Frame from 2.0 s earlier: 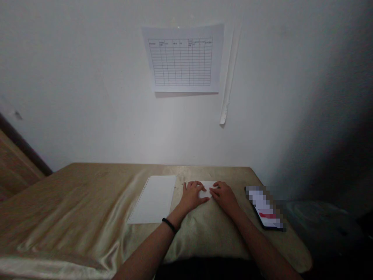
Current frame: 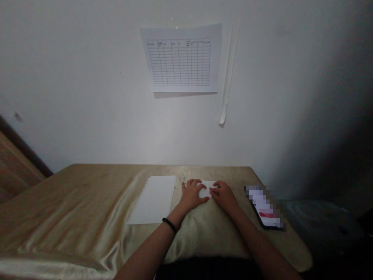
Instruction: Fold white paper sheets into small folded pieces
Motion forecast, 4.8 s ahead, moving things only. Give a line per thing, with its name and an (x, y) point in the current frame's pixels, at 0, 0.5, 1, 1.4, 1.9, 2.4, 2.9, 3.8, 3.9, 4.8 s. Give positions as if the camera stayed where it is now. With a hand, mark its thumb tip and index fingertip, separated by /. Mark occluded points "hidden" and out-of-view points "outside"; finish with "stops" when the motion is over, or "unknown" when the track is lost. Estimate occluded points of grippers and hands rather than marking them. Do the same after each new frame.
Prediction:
right hand: (211, 191)/(209, 191) (211, 191)/(209, 191) (215, 188)/(214, 190) (212, 195)/(214, 199) (217, 190)/(218, 193) (222, 186)/(222, 188) (217, 191)/(217, 192) (222, 185)/(222, 185) (222, 186)/(222, 184) (217, 195)/(217, 194)

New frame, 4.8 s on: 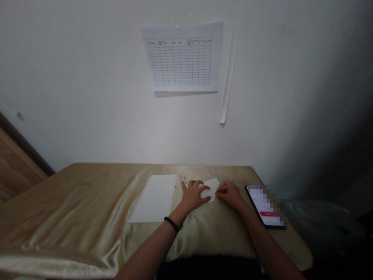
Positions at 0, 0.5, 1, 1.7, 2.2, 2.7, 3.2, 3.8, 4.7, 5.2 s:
right hand: (217, 194)/(217, 193) (215, 200)/(216, 199) (217, 196)/(216, 195) (218, 189)/(218, 190) (222, 183)/(222, 183) (220, 185)/(220, 184) (218, 192)/(218, 191) (215, 201)/(216, 199) (218, 190)/(218, 190) (222, 183)/(222, 183)

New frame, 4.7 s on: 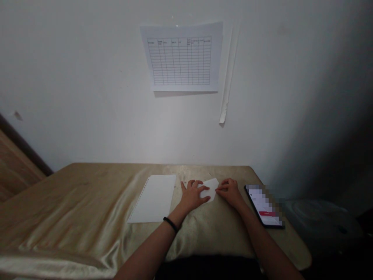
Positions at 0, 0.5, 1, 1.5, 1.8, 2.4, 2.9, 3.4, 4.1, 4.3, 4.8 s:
left hand: (210, 199)/(209, 189) (210, 199)/(209, 189) (211, 206)/(209, 189) (210, 205)/(207, 192) (210, 205)/(207, 193) (205, 199)/(203, 198) (202, 195)/(202, 190) (202, 192)/(206, 186) (205, 194)/(206, 193) stops
right hand: (218, 190)/(218, 190) (221, 183)/(221, 183) (217, 191)/(213, 188) (215, 195)/(211, 192) (215, 196)/(210, 192) (213, 199)/(211, 193) (212, 199)/(211, 192) (213, 198)/(211, 191) (216, 197)/(211, 191) (215, 199)/(211, 191) (214, 200)/(210, 190)

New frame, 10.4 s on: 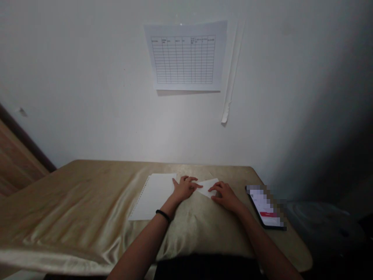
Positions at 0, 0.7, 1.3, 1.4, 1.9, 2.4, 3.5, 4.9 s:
small folded white paper: (207, 187) (206, 188) (208, 193) (208, 194) (209, 194) (208, 195) (209, 199) (209, 199)
left hand: (195, 189)/(202, 187) (203, 196)/(205, 194) (207, 197)/(206, 194) (208, 198)/(207, 195) (210, 200)/(210, 192) stops
right hand: (214, 198)/(209, 191) (219, 193)/(213, 190) (217, 189)/(214, 186) (217, 189)/(214, 186) (219, 192)/(218, 193) (216, 199)/(217, 200) (218, 189)/(217, 189) (219, 203)/(218, 201)

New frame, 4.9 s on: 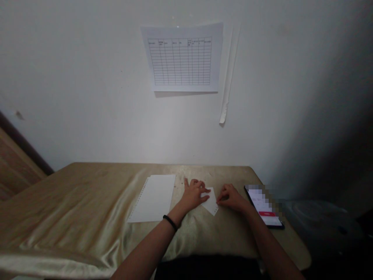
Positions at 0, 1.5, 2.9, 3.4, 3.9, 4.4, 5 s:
left hand: (209, 198)/(211, 192) (209, 198)/(211, 192) (203, 189)/(206, 187) (202, 192)/(201, 193) (202, 196)/(197, 199) (198, 200)/(195, 203) (207, 195)/(206, 187)
right hand: (219, 204)/(218, 202) (219, 210)/(219, 207) (212, 194)/(205, 191) (213, 195)/(205, 191) (213, 195)/(205, 191) (213, 195)/(206, 191) (214, 193)/(210, 188)

